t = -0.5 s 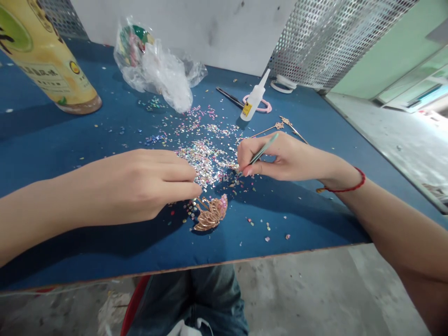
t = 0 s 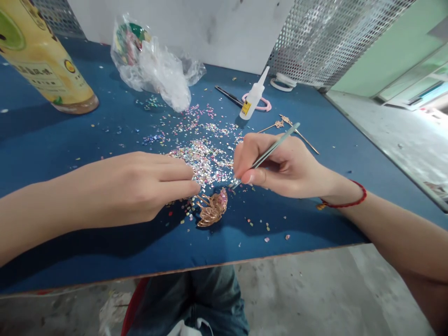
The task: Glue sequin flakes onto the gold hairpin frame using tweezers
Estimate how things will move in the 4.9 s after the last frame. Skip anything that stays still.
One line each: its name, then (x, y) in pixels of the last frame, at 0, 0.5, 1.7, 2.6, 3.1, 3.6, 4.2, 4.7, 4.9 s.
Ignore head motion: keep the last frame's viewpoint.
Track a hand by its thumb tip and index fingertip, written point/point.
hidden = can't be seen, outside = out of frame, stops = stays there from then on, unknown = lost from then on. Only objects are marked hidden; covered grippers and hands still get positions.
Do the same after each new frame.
gold butterfly hairpin frame: (212, 208) (223, 196) (218, 196) (230, 183) (230, 189) (227, 193) (235, 198) (232, 195) (231, 193)
mint green tweezers: (266, 155) (265, 156) (236, 153) (267, 139) (269, 148) (269, 146) (265, 154) (260, 153) (259, 153)
left hand: (170, 178)/(181, 200) (182, 207)/(200, 205) (188, 225)/(208, 204) unknown
right hand: (241, 181)/(247, 181) (230, 166)/(242, 181) (213, 158)/(226, 174) (229, 162)/(224, 174) (222, 170)/(228, 184) (221, 166)/(227, 181) (223, 182)/(238, 187) (226, 184)/(229, 185) (225, 181)/(229, 186)

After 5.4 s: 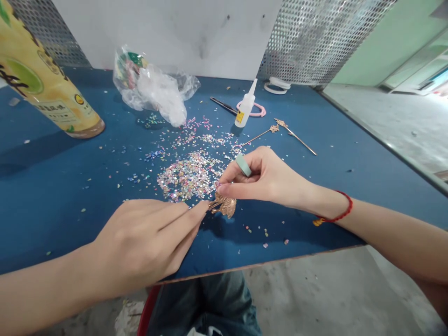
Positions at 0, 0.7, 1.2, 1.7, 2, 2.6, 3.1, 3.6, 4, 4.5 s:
gold butterfly hairpin frame: (225, 203) (224, 200) (224, 198) (223, 199) (223, 199) (222, 196) (223, 198) (225, 197) (224, 222) (225, 222)
mint green tweezers: (244, 168) (246, 167) (244, 166) (248, 167) (247, 167) (249, 165) (251, 165) (273, 135) (265, 176) (255, 184)
left hand: (200, 219)/(210, 209) (195, 214)/(206, 207) (196, 214)/(205, 207) (197, 214)/(206, 207) (197, 211)/(207, 205) (196, 211)/(206, 204) (195, 212)/(204, 207) (193, 208)/(206, 203) (183, 219)/(207, 214) (178, 236)/(207, 222)
right hand: (215, 192)/(218, 197) (219, 191)/(218, 193) (224, 181)/(223, 195) (221, 190)/(220, 194) (221, 189)/(218, 193) (221, 182)/(222, 192) (221, 181)/(225, 193) (259, 113)/(234, 162) (275, 160)/(241, 194) (229, 200)/(239, 202)

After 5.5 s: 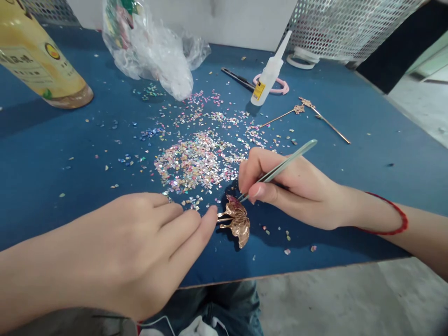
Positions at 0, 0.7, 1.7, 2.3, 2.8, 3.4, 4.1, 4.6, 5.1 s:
gold butterfly hairpin frame: (237, 221) (238, 222) (239, 222) (240, 223) (240, 223) (243, 207) (245, 207) (243, 208) (243, 204)
mint green tweezers: (276, 172) (274, 171) (280, 172) (281, 174) (281, 175) (320, 113) (305, 159) (298, 160) (299, 161)
left hand: (178, 240)/(215, 219) (177, 244)/(218, 222) (182, 245)/(217, 221) (182, 251)/(218, 224) (177, 247)/(222, 220) (172, 242)/(224, 212) (174, 235)/(221, 211) (181, 237)/(219, 211) (181, 231)/(218, 206)
right hand: (242, 192)/(251, 198) (240, 188)/(256, 199) (244, 191)/(257, 201) (246, 195)/(256, 203) (241, 193)/(257, 203) (288, 116)/(276, 160) (246, 197)/(253, 196) (241, 200)/(250, 196) (245, 181)/(246, 193)

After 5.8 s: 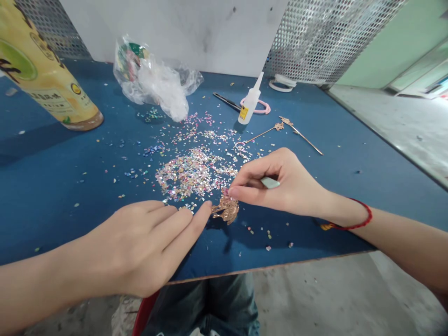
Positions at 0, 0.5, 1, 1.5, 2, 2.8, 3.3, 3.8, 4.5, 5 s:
gold butterfly hairpin frame: (227, 207) (228, 207) (228, 205) (228, 206) (229, 206) (230, 214) (226, 206) (203, 168) stops
mint green tweezers: (269, 183) (269, 176) (270, 174) (269, 177) (266, 177) (262, 181) (261, 174) (226, 115) (230, 129) (232, 129)
left hand: (183, 233)/(207, 211) (185, 231)/(210, 211) (184, 229)/(208, 210) (184, 229)/(209, 210) (185, 230)/(209, 210) (192, 231)/(212, 214) (193, 219)/(206, 208) (175, 176)/(184, 179) (175, 176)/(189, 174) (171, 174)/(184, 172)
right hand: (227, 195)/(234, 204) (229, 199)/(230, 200) (230, 189)/(230, 196) (232, 195)/(234, 200) (230, 196)/(235, 202) (222, 206)/(236, 208) (222, 198)/(231, 200) (187, 156)/(202, 156) (191, 162)/(200, 159) (190, 156)/(204, 158)

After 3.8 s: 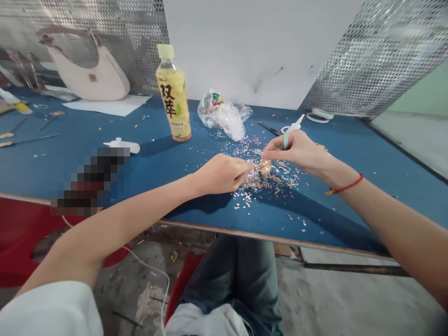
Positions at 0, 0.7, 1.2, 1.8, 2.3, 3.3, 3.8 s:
gold butterfly hairpin frame: (265, 168) (261, 171) (262, 168) (265, 167) (274, 169) (263, 159) (261, 146)
mint green tweezers: (286, 141) (286, 148) (287, 148) (292, 146) (301, 145) (296, 153) (286, 165)
left hand: (246, 171)/(247, 175) (243, 172)/(248, 173) (246, 169)/(248, 171) (251, 170)/(253, 170) (254, 173)/(259, 172) (246, 164)/(250, 163) (245, 155)/(248, 153)
right hand: (259, 160)/(265, 161) (259, 163)/(262, 163) (260, 160)/(263, 163) (264, 158)/(265, 162) (275, 157)/(277, 164) (277, 151)/(273, 164) (272, 172)/(276, 178)

